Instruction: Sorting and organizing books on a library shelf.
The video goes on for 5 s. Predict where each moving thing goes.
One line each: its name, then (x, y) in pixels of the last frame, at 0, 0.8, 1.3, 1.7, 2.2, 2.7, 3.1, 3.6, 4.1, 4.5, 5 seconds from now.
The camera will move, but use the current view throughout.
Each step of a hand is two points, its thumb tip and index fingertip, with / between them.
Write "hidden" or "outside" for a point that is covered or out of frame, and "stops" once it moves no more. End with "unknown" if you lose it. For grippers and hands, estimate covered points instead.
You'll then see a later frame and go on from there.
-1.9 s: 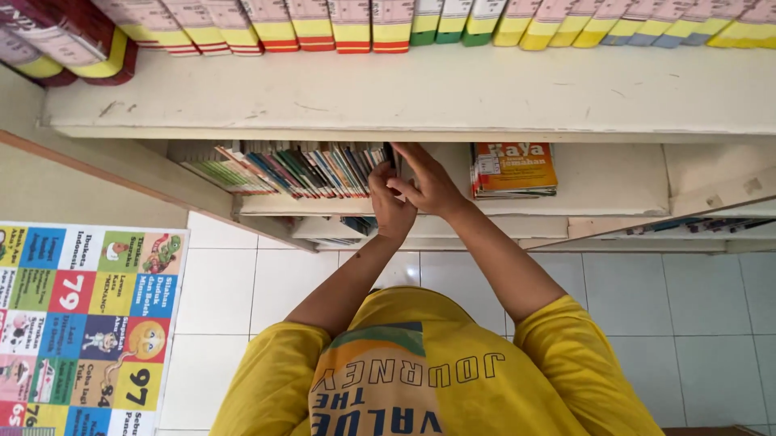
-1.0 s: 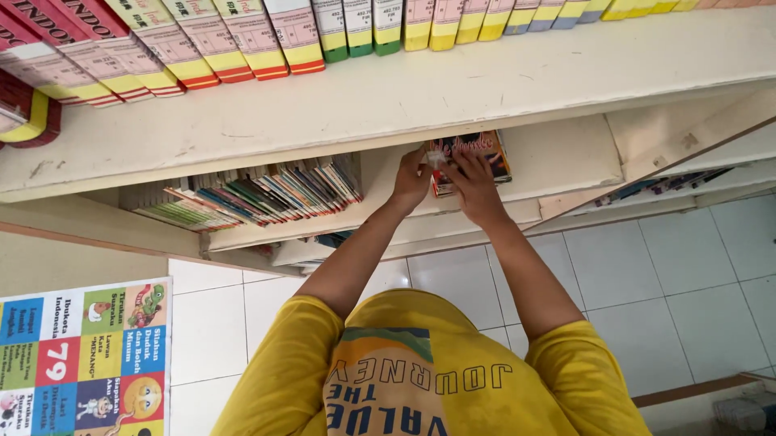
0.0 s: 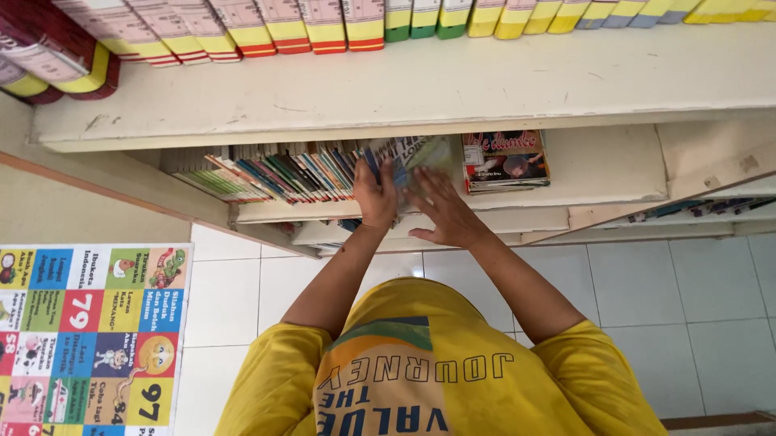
pale blue and yellow illustrated book: (410, 166) (501, 156) (506, 159) (506, 159) (506, 159) hidden hidden hidden hidden hidden hidden
green and black Cabai Merah book: hidden (392, 164) (385, 159) (395, 162) (491, 165) (512, 157) (506, 158) (531, 152) stops
white healthy foods book: hidden hidden hidden hidden hidden hidden hidden (371, 172) (433, 171) (498, 155) (500, 156)
left hand: (390, 159)/(383, 166) (463, 183)/(462, 157) (409, 199)/(388, 182) (420, 188)/(396, 182) (436, 158)/(437, 139) (475, 145)/(483, 146) (468, 148)/(449, 133) (386, 192)/(364, 175) (394, 181)/(392, 169) (453, 147)/(452, 135) (465, 152)/(465, 137)
right hand: (407, 229)/(401, 190) (467, 181)/(477, 164) (397, 179)/(386, 155) (419, 188)/(405, 168) (445, 226)/(452, 179) (524, 146)/(540, 133) (519, 144)/(534, 131) (369, 178)/(369, 145) (398, 242)/(394, 194) (464, 190)/(458, 163) (467, 180)/(473, 151)

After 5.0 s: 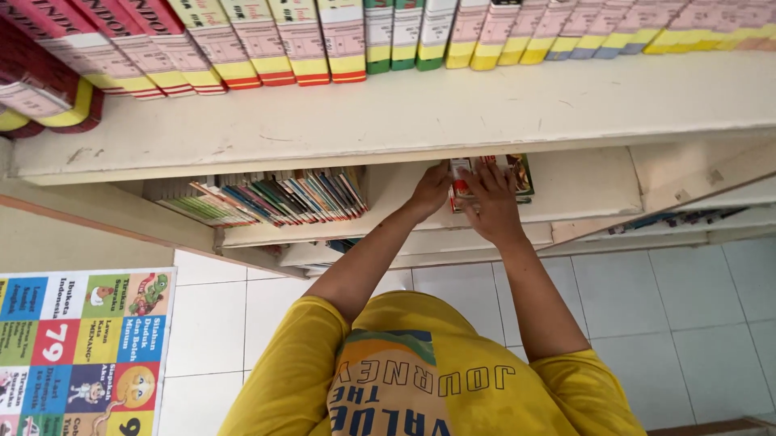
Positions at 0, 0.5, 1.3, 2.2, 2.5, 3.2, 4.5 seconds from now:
white healthy foods book: (484, 179) (500, 178) (500, 178) hidden hidden hidden hidden
cream book with plant picture: hidden (353, 187) (459, 186) (488, 178) (488, 178) hidden hidden
orange-edged book with green photo: hidden hidden hidden (346, 193) (362, 184) (497, 181) (490, 176)
left hand: (452, 172)/(451, 156) (393, 212)/(359, 196) (410, 164)/(412, 161) (386, 217)/(349, 206) (367, 199)/(366, 201) (461, 182)/(452, 160) (376, 211)/(359, 205)
right hand: (455, 199)/(459, 171) (352, 205)/(343, 166) (430, 226)/(424, 208) (344, 212)/(337, 176) (380, 252)/(375, 206) (471, 202)/(478, 168) (375, 248)/(370, 215)

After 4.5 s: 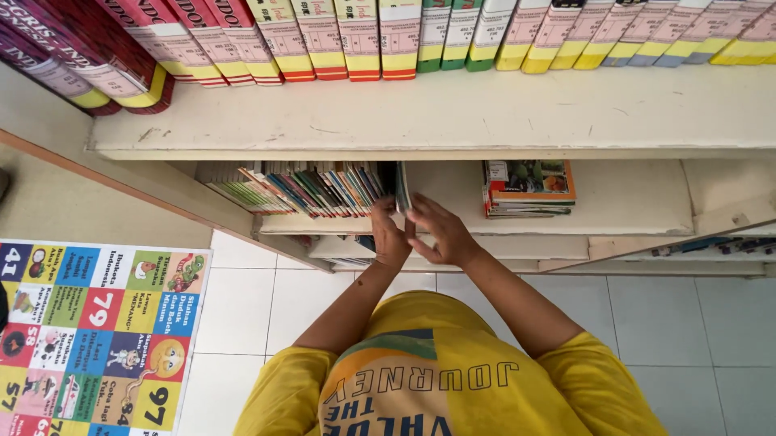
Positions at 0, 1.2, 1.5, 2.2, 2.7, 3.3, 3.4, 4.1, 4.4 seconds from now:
teal book: (404, 188) (539, 177) (539, 177) (539, 177) hidden hidden hidden hidden hidden
green and white photo-cover book: hidden (393, 181) (380, 183) (493, 186) (536, 182) stops
book with bird pictures: hidden hidden hidden hidden hidden (370, 183) (373, 186) (444, 196) (447, 192)
left hand: (411, 208)/(394, 201) (419, 200)/(418, 189) (400, 212)/(378, 195) (456, 163)/(459, 162) (498, 199)/(495, 173) (389, 212)/(368, 197) (391, 208)/(370, 192) (424, 208)/(416, 191) (401, 219)/(404, 202)
right hand: (407, 244)/(405, 211) (408, 196)/(404, 167) (382, 202)/(380, 171) (493, 206)/(480, 191) (503, 190)/(525, 178) (368, 206)/(363, 168) (372, 217)/(370, 183) (425, 232)/(423, 212) (424, 215)/(412, 201)

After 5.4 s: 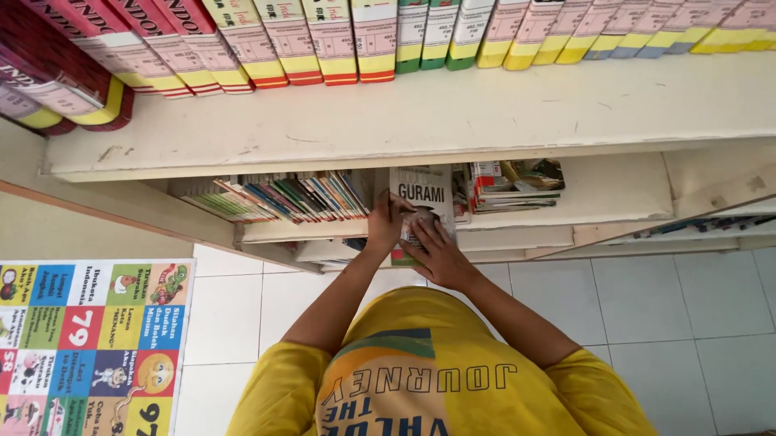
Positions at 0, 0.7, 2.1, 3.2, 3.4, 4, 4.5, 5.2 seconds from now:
white Gurami book: (421, 208) (440, 193) hidden hidden hidden hidden hidden hidden
Kiat Agribisnis book: hidden (367, 187) (433, 196) hidden hidden hidden hidden hidden
pink Kerudung Anak book: hidden hidden (367, 186) (431, 209) (436, 206) (434, 197) stops
Budi Daya Lobster book: hidden hidden hidden hidden hidden (346, 184) (359, 197) (370, 195)
left hand: (403, 202)/(397, 192) (385, 217)/(387, 201) (404, 220)/(397, 201) (398, 196)/(391, 187) (408, 207)/(393, 189) (367, 211)/(359, 201) (371, 205)/(351, 192) (356, 214)/(357, 217)
right hand: (410, 265)/(399, 242) (399, 201)/(388, 179) (418, 242)/(420, 210) (412, 263)/(401, 246) (415, 252)/(406, 233) (359, 189)/(350, 163) (376, 196)/(358, 178) (385, 258)/(369, 226)

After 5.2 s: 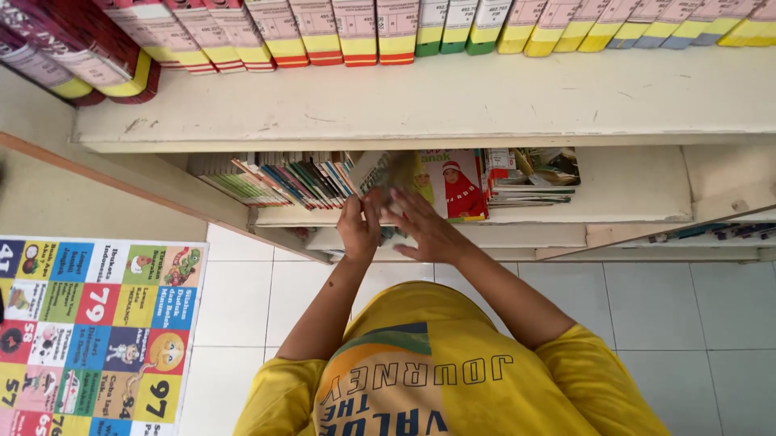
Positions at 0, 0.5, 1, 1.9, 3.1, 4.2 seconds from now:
Budi Daya Lobster book: (382, 178) (443, 188) (457, 174) (457, 174) hidden hidden
white Budi Daya Sayuran book: hidden hidden (363, 173) (425, 194) (429, 188) hidden
dark green plant book: hidden hidden hidden (367, 170) (369, 184) (441, 185)
left hand: (368, 199)/(368, 202) (422, 209)/(405, 184) (384, 205)/(379, 190) (392, 190)/(391, 188) (374, 200)/(366, 190) (398, 215)/(398, 195)
right hand: (395, 244)/(380, 211) (434, 236)/(425, 221) (387, 179)/(380, 152) (406, 263)/(401, 213) (373, 217)/(362, 179) (407, 214)/(401, 190)

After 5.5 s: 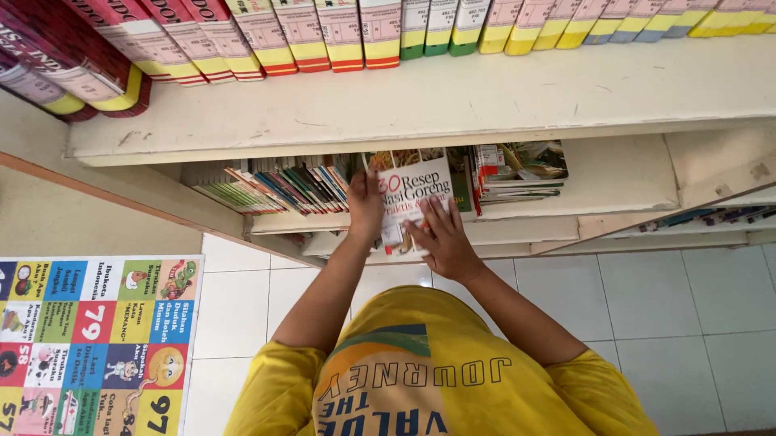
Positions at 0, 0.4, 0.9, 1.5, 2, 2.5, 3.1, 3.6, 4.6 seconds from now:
30 Resep Nasi Goreng book: (411, 201) (424, 187) (426, 181) (426, 181) hidden hidden hidden hidden hidden
green and white Udang book: hidden (355, 175) (355, 175) (373, 191) (426, 189) (421, 184) (411, 187) (411, 187) hidden
yellow Kuliner book: hidden hidden hidden (342, 180) (342, 180) (342, 180) (333, 188) (406, 195) (412, 181)
left hand: (376, 174)/(384, 176) (403, 206)/(389, 184) (363, 203)/(353, 193) (356, 198)/(355, 194) (397, 196)/(389, 185) (400, 216)/(384, 189) (345, 203)/(335, 199) (388, 186)/(375, 176) (341, 200)/(323, 187)
right hand: (417, 250)/(403, 223) (408, 226)/(414, 194) (344, 192)/(334, 154) (385, 251)/(374, 230) (409, 238)/(408, 199) (403, 203)/(400, 170) (343, 245)/(331, 208) (398, 248)/(387, 224) (338, 181)/(313, 153)

